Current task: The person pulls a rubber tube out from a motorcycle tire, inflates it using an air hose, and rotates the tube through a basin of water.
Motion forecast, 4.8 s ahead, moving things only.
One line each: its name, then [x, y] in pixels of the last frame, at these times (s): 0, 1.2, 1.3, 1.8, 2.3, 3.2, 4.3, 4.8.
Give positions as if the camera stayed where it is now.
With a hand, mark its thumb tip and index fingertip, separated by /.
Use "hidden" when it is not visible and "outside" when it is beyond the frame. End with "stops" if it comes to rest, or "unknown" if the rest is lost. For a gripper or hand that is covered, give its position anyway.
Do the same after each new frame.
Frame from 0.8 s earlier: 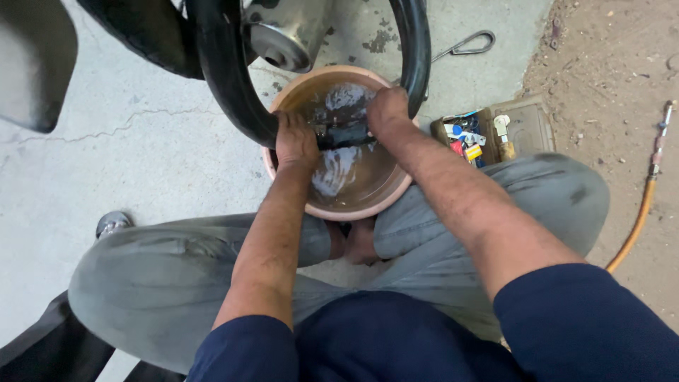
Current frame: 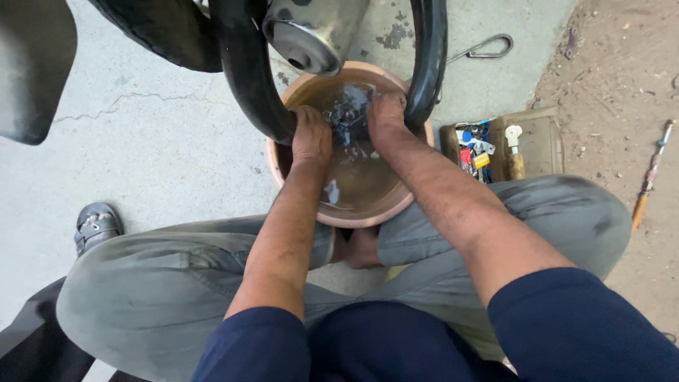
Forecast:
black rubber inner tube: [350, 127] [349, 128] [350, 133] [362, 155] [362, 158] [372, 167] [375, 155] [376, 165]
small metal pliers: hidden hidden hidden hidden hidden hidden [358, 125] [359, 142]
left hand: [324, 131]/[312, 114] [325, 141]/[312, 118] [326, 140]/[317, 115] [333, 150]/[323, 137] [332, 153]/[324, 143] [349, 170]/[342, 150] [358, 153]/[351, 151] [353, 149]/[348, 145]
right hand: [379, 114]/[382, 112] [384, 120]/[388, 112] [384, 121]/[387, 115] [404, 129]/[404, 121] [426, 160]/[429, 157] [450, 137]/[452, 126] [352, 133]/[348, 124] [349, 135]/[351, 126]

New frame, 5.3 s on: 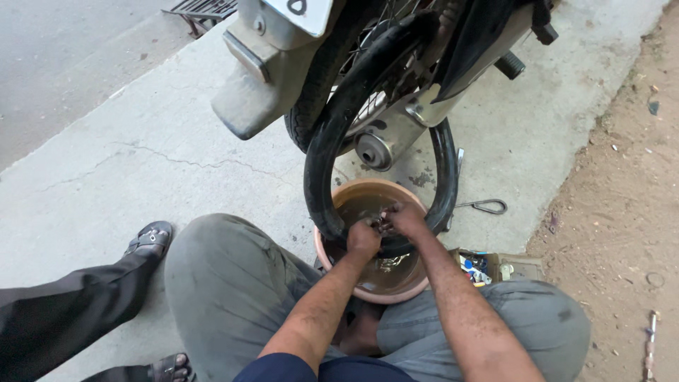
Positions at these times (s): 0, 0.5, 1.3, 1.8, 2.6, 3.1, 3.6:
right hand: [380, 210]/[378, 210] [378, 216]/[384, 214] [375, 225]/[375, 221] [380, 219]/[385, 217] [379, 224]/[381, 221] [372, 230]/[384, 226] [376, 228]/[381, 224]

